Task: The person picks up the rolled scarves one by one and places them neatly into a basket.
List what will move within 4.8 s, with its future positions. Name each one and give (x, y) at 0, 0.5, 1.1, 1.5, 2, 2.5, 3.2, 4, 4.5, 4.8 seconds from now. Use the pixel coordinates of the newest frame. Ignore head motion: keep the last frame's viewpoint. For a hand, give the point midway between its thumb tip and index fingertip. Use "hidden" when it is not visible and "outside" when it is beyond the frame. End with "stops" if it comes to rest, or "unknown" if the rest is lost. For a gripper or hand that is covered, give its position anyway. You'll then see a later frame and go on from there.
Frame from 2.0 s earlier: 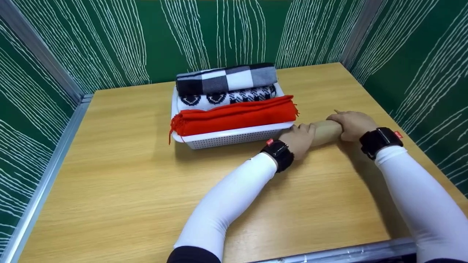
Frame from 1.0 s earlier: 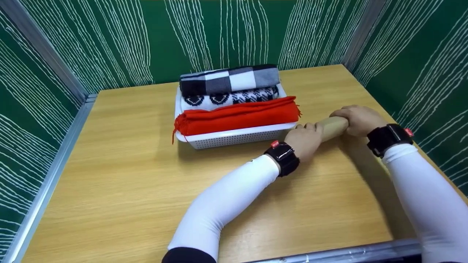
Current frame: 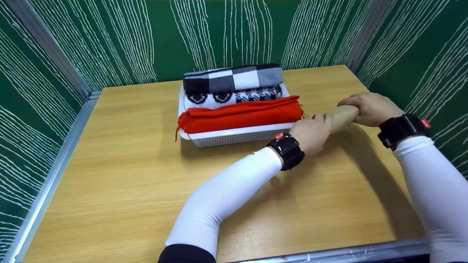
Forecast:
rolled beige scarf: (340, 119) (343, 111) (343, 103) (341, 95) (337, 89) (327, 85) (310, 82) (295, 81) (287, 82) (282, 82)
left hand: (335, 128) (338, 122) (336, 110) (333, 103) (325, 96) (316, 93) (296, 88) (280, 86) (273, 86) (269, 87)
right hand: (351, 112) (354, 105) (353, 97) (353, 89) (349, 85) (346, 80) (334, 80) (323, 79) (317, 80) (313, 80)

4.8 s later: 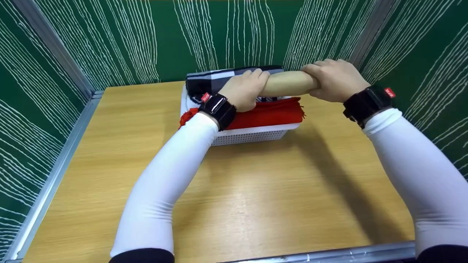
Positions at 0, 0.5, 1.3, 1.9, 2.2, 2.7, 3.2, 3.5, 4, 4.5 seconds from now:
rolled beige scarf: (284, 84) (277, 85) (265, 82) (257, 82) (251, 83) (246, 83) (242, 84) (242, 84) (241, 86) (241, 90)
left hand: (270, 88) (263, 88) (252, 86) (246, 85) (242, 86) (235, 88) (229, 87) (230, 89) (231, 90) (228, 93)
right hand: (314, 83) (308, 82) (299, 79) (291, 78) (285, 78) (278, 78) (275, 78) (275, 78) (273, 80) (272, 84)

